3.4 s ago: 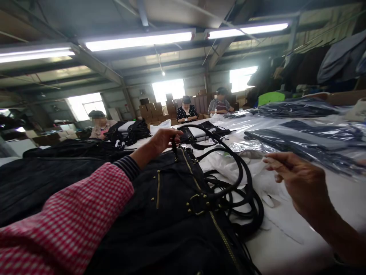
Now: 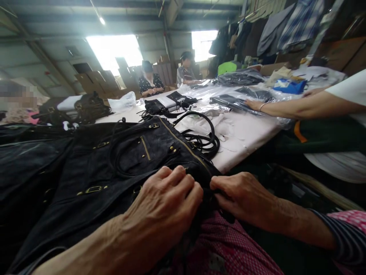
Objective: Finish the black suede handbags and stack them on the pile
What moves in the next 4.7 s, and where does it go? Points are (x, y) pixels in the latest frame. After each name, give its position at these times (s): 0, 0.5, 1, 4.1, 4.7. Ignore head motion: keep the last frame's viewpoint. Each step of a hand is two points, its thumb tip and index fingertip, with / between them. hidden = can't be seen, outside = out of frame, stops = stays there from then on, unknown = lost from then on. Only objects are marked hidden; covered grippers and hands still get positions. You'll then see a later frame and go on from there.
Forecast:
black suede handbag with gold zipper: (134, 174) (134, 177) (136, 175) (145, 173) (144, 166)
left hand: (203, 208)/(200, 212) (252, 274)/(245, 264) (260, 260)/(247, 268) (185, 160)/(183, 153) (165, 131)/(154, 135)
right hand: (218, 193)/(219, 197) (237, 199)/(245, 205) (241, 196)/(244, 202) (166, 118)/(168, 119) (171, 131)/(167, 127)

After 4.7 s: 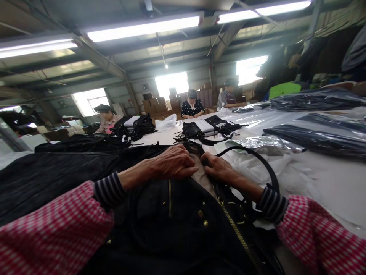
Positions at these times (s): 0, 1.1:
left hand: (199, 173)/(185, 175) (180, 170)/(180, 173)
right hand: (206, 168)/(202, 161) (186, 159)/(186, 161)

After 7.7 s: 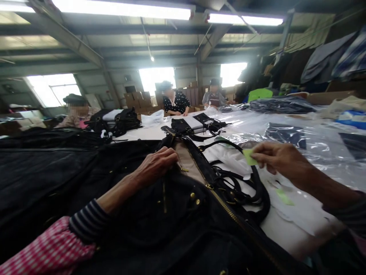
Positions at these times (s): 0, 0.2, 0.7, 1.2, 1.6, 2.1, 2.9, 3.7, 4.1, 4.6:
black suede handbag with gold zipper: (160, 214) (160, 212) (158, 210) (159, 212) (157, 212) (158, 213) (161, 208) (162, 207) (162, 202) (162, 205)
small light green label: (249, 157) (188, 154) hidden hidden hidden hidden hidden hidden hidden hidden
left hand: (174, 161)/(177, 165) (173, 159)/(176, 164) (177, 157)/(177, 156) (180, 165)/(170, 168) (176, 163)/(172, 167) (179, 168)/(170, 173) (182, 153)/(183, 153) (181, 153)/(177, 153) stops
right hand: (251, 156)/(254, 158) (189, 153)/(191, 154) (178, 158)/(183, 158) unknown

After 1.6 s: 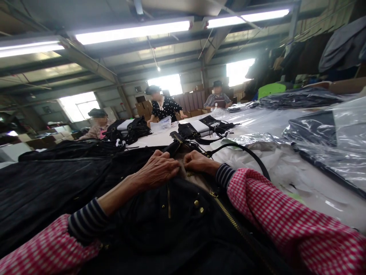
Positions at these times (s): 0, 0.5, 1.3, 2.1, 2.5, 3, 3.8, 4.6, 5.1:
black suede handbag with gold zipper: (163, 216) (164, 217) (167, 212) (168, 211) (168, 206) (168, 209) (169, 210) stops
left hand: (179, 168)/(176, 172) (182, 173)/(175, 177) (185, 158)/(187, 158) (184, 158)/(181, 158) stops
right hand: (186, 167)/(185, 168) (192, 177)/(194, 178) (189, 156)/(187, 156) (288, 186)/(285, 189) (314, 210)/(310, 207) (314, 212)/(313, 214) (322, 226)/(315, 220) (286, 175)/(282, 174) (303, 199)/(303, 205)

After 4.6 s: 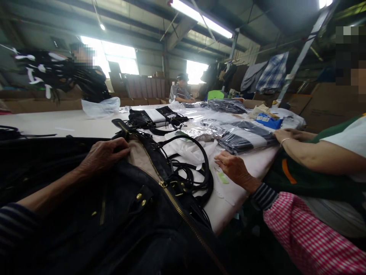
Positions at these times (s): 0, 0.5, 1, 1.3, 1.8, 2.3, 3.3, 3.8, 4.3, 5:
black suede handbag with gold zipper: (106, 218) (106, 218) (107, 217) (107, 219) (105, 217) (106, 222) (86, 182) (75, 159) (79, 182) (95, 212)
coiled black strap: hidden hidden hidden hidden hidden hidden (146, 133) (143, 137) (155, 126) (196, 132)
left hand: (131, 149)/(127, 150) (130, 149)/(128, 150) (130, 149)/(128, 150) (129, 149)/(128, 150) (129, 149)/(127, 150) (127, 148)/(127, 150) (124, 151)/(123, 158) stops
right hand: (217, 160)/(216, 159) (224, 176)/(224, 180) (231, 157)/(232, 159) (227, 170)/(228, 168) (218, 162)/(222, 171) (223, 186)/(228, 193) (158, 122)/(157, 123) (148, 135)/(146, 134) (162, 122)/(159, 121) (202, 129)/(201, 130)

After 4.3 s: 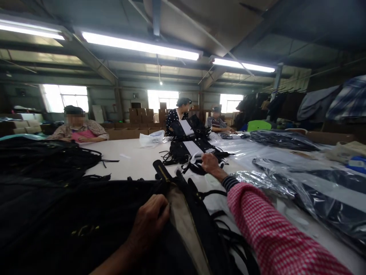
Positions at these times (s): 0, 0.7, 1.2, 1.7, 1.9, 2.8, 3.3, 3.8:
black suede handbag with gold zipper: (126, 241) outside outside outside outside outside outside outside
coiled black strap: (198, 167) (252, 184) (238, 167) (241, 188) (240, 187) (240, 187) (238, 189) (235, 188)
right hand: (205, 163)/(202, 161) (261, 181)/(258, 181) (245, 162)/(243, 163) (249, 183)/(245, 182) (249, 181)/(246, 181) (268, 192)/(265, 194) (239, 187)/(238, 188) (229, 179)/(230, 183)

